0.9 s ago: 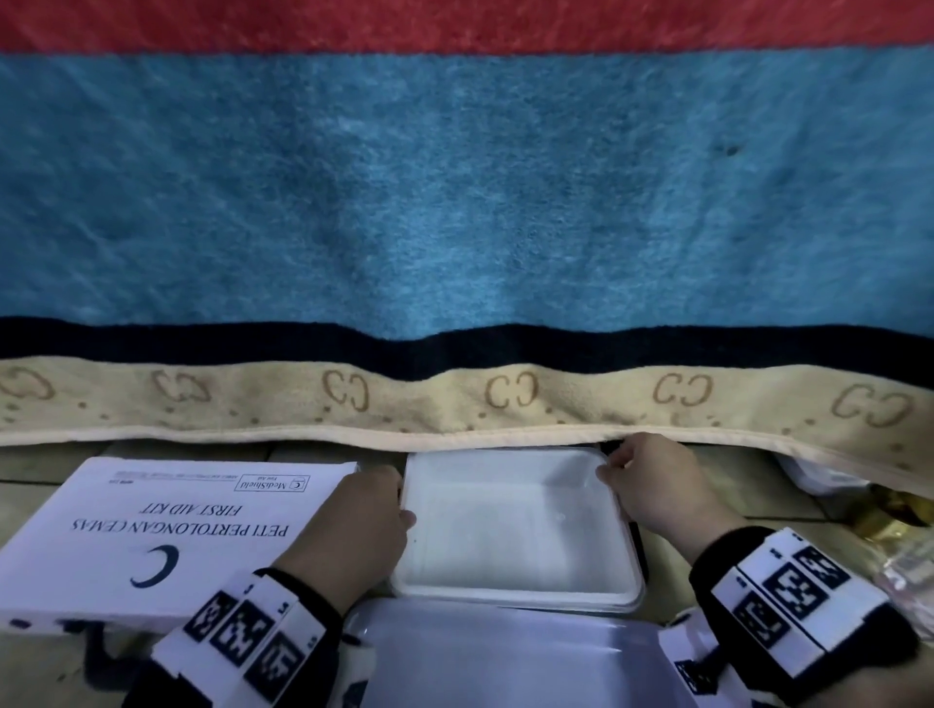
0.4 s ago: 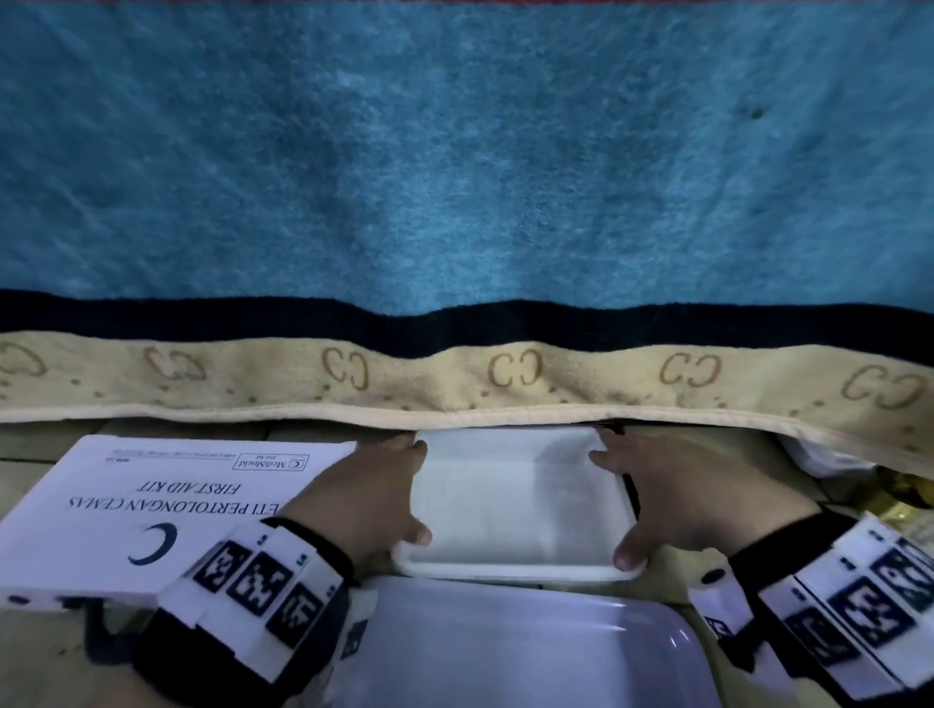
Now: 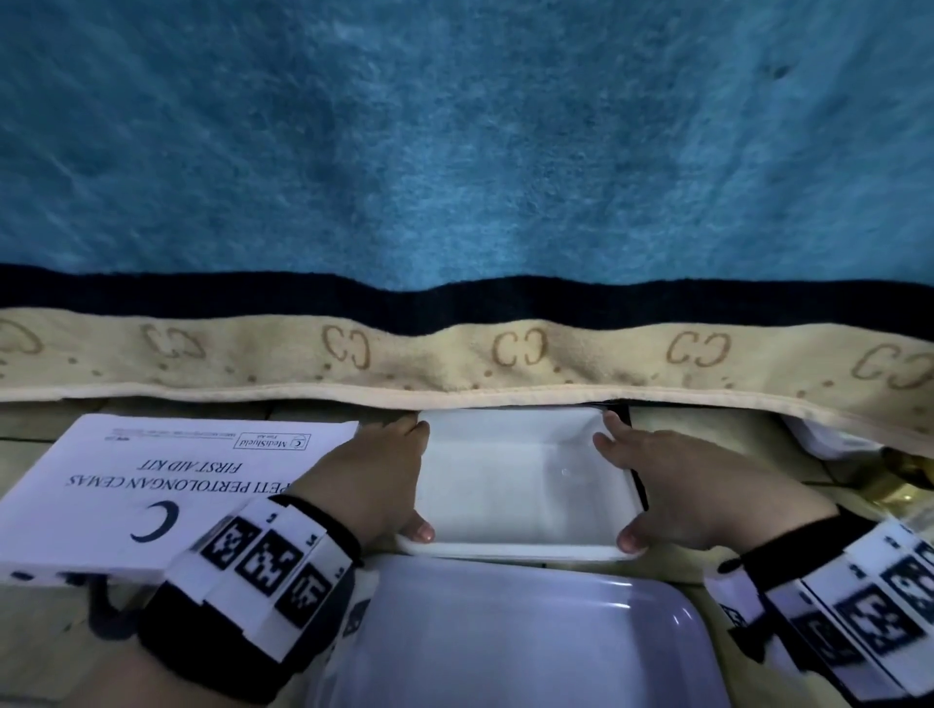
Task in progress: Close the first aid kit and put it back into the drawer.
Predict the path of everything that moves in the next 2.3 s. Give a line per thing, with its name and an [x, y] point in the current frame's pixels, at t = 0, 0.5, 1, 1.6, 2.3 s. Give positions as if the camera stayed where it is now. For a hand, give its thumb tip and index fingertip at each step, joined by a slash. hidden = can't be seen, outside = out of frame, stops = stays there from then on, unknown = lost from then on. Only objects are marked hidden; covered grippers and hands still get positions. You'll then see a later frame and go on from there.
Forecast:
white plastic tub: [522, 483] [520, 489] [491, 493] stops
lavender plastic tray: [518, 650] [518, 650] [518, 650] outside outside
left hand: [431, 531]/[427, 423] [426, 525]/[413, 460] [307, 572]/[309, 485] outside/[138, 604] [158, 668]/[182, 606]
right hand: [614, 540]/[585, 421] [621, 554]/[594, 431] [549, 583]/[552, 487] outside outside/[434, 662]

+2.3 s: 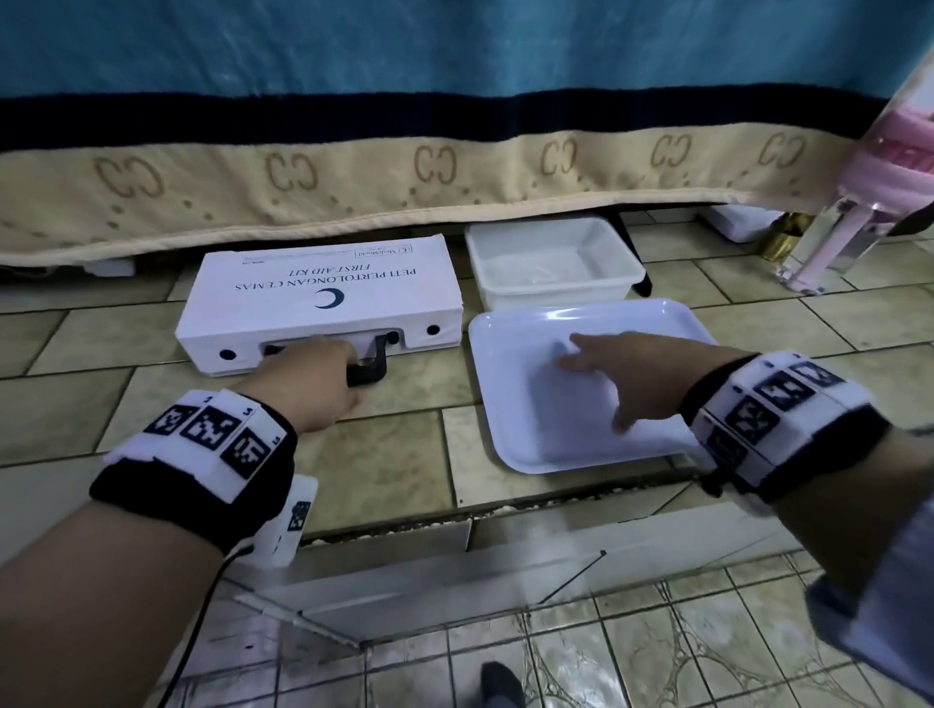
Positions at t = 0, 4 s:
white first aid kit box: [324, 299] [440, 611]
white plastic tub: [553, 261] [693, 609]
left hand: [359, 393]/[352, 366] [397, 684]/[444, 546]
right hand: [607, 424]/[549, 348] [823, 653]/[836, 670]

